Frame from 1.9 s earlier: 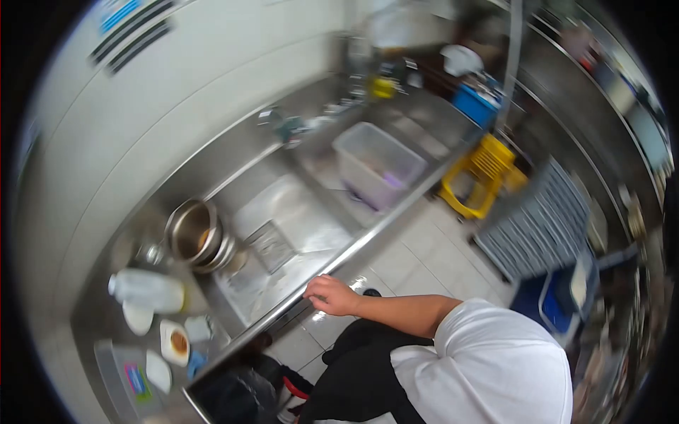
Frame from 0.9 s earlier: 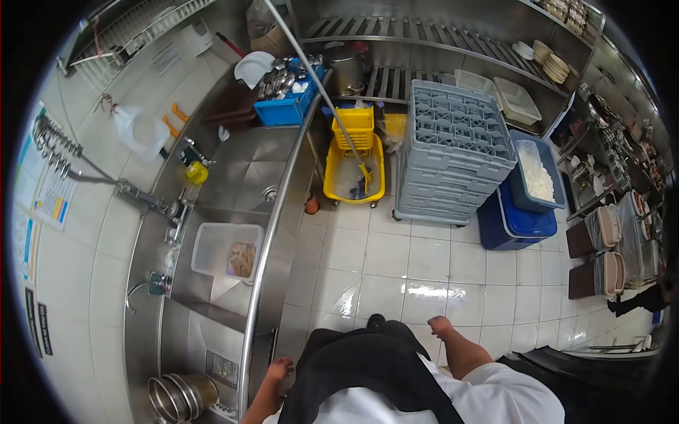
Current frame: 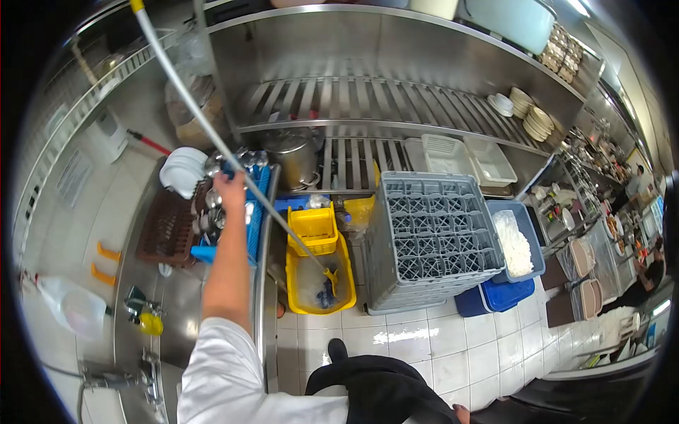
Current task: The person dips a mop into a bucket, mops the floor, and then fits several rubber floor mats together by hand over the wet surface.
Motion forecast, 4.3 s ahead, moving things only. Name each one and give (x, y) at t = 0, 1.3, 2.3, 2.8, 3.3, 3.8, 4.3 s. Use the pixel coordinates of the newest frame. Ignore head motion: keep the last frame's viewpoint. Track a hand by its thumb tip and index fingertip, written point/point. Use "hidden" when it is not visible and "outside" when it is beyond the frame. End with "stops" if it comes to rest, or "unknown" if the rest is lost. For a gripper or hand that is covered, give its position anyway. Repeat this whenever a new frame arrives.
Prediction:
blue mop with long metal handle: (242, 175) (394, 253) (389, 309) (390, 282) (391, 245) (278, 185) (256, 242)
left hand: (238, 167)/(223, 168) (388, 252)/(378, 256) (385, 294)/(373, 302) unknown
right hand: (448, 404)/(448, 405) (470, 207)/(451, 221) unknown

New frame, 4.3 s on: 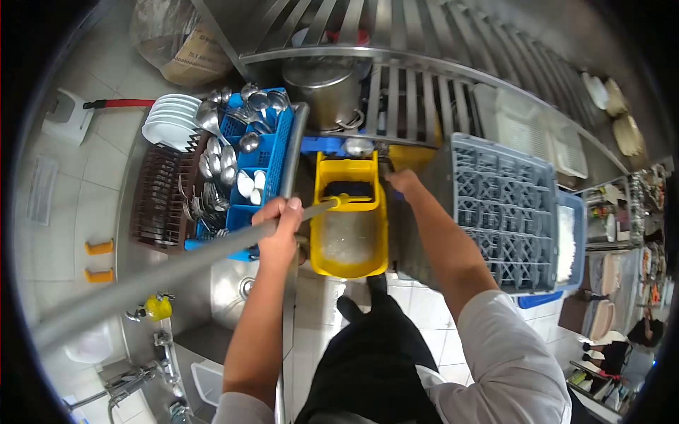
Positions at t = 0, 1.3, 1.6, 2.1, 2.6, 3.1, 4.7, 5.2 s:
blue mop with long metal handle: (271, 226) (339, 179) (332, 178) (331, 169) (329, 175) (292, 180) hidden hidden
left hand: (295, 197)/(284, 223) (307, 167)/(309, 185) (307, 179)/(304, 199) (309, 167)/(308, 188) (296, 169)/(293, 188) (287, 158)/(283, 176) unknown
right hand: (383, 178)/(389, 173) (385, 198)/(393, 196) (382, 201)/(391, 201) (385, 206)/(397, 201) (385, 202)/(396, 200) (381, 192)/(393, 191) unknown

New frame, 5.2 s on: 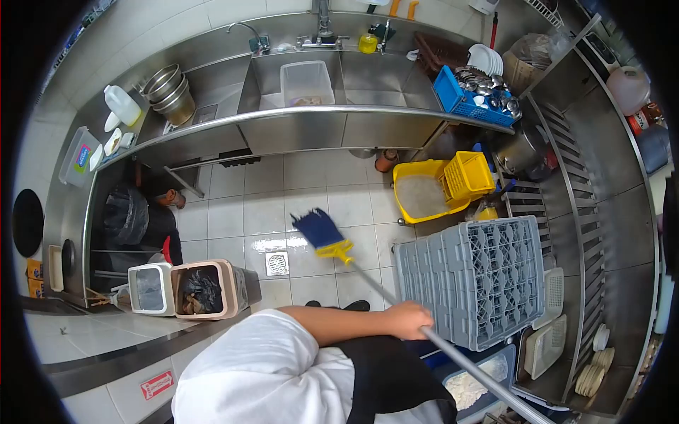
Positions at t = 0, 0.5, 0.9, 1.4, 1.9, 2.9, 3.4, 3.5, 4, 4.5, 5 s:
blue mop with long metal handle: hidden (345, 273) (341, 254) (383, 312) (429, 372) (425, 405) (406, 345) (369, 292) (357, 256) (347, 225) (281, 197)

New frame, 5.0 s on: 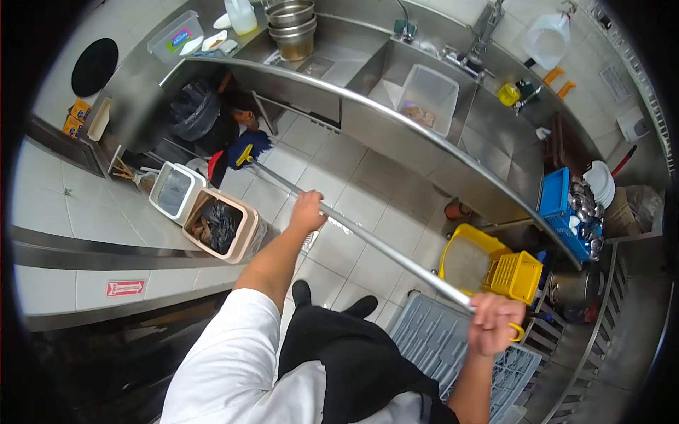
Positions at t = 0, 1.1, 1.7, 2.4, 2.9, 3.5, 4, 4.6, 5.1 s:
blue mop with long metal handle: (334, 215) (325, 202) (435, 318) (421, 292) (365, 268) (536, 361) (599, 301) (559, 239) (561, 222)
left hand: (327, 212)/(323, 198) (323, 204)/(323, 201) (450, 339)/(452, 332) (428, 289)/(424, 283) (347, 253)/(342, 231) (503, 341)/(503, 329) (395, 278)/(392, 266) (302, 299)/(301, 299) (293, 289)/(292, 290)
right hand: (510, 312)/(509, 310) (619, 262)/(617, 263) unknown

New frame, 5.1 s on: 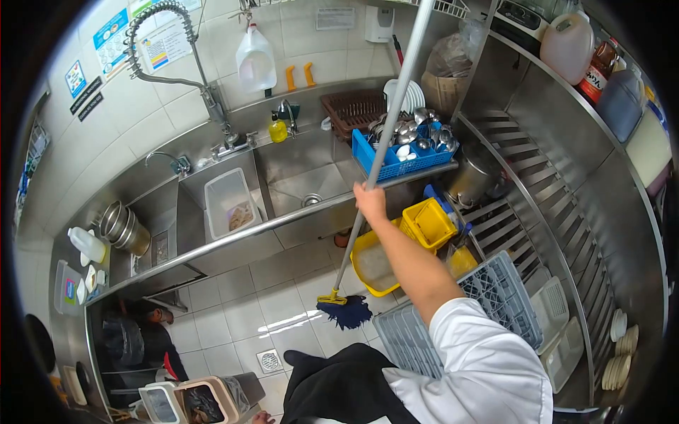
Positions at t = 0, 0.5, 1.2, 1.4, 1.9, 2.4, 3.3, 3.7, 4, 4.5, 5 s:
blue mop with long metal handle: (373, 178) (371, 191) (382, 217) (381, 222) (381, 222) (381, 222) hidden hidden hidden hidden hidden
black perforated rubber mat: (203, 271) (203, 271) (203, 271) (203, 271) (203, 271) (203, 271) (203, 271) (203, 271) (201, 269) (202, 268) (199, 288)
left hand: (264, 405)/(268, 406) (218, 369)/(221, 371) (257, 395)/(261, 396) (267, 405)/(268, 402) (224, 377)/(231, 398) (215, 404)/(221, 406) (196, 370)/(184, 372) (191, 371)/(184, 375) (194, 381)/(188, 385) (198, 383)/(192, 389) (199, 386)/(195, 389)
right hand: (355, 181)/(359, 193) (348, 205)/(359, 206) (365, 216)/(376, 212) (362, 221)/(366, 223) (271, 323)/(281, 325) (245, 322)/(260, 322) (219, 304)/(219, 300) (216, 275)/(218, 275) (214, 264)/(214, 264) (211, 259)/(213, 261) (218, 292)/(219, 292)

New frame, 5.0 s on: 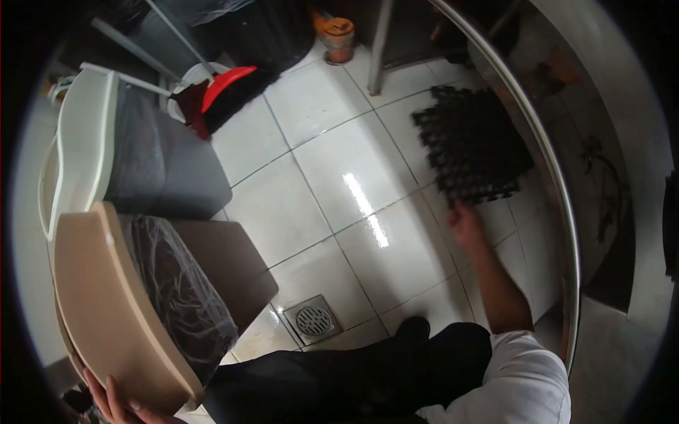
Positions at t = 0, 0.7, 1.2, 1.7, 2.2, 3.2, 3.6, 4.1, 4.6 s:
black perforated rubber mat: (465, 143) (404, 202) (399, 208) (372, 183) (358, 178) (350, 187) (393, 170) (405, 133) (341, 176)
black perforated rubber mat: (473, 157) (396, 253) stops
left hand: (122, 400)/(101, 371) (134, 403)/(113, 372) (129, 404)/(108, 370) (126, 400)/(108, 374) stops
right hand: (460, 198)/(460, 200) (394, 320)/(387, 317) (438, 215)/(449, 209) (425, 187)/(427, 179) (435, 213)/(440, 210) (382, 172)/(387, 175) (427, 170)/(421, 176) (424, 147)/(419, 161) (339, 222)/(335, 222)

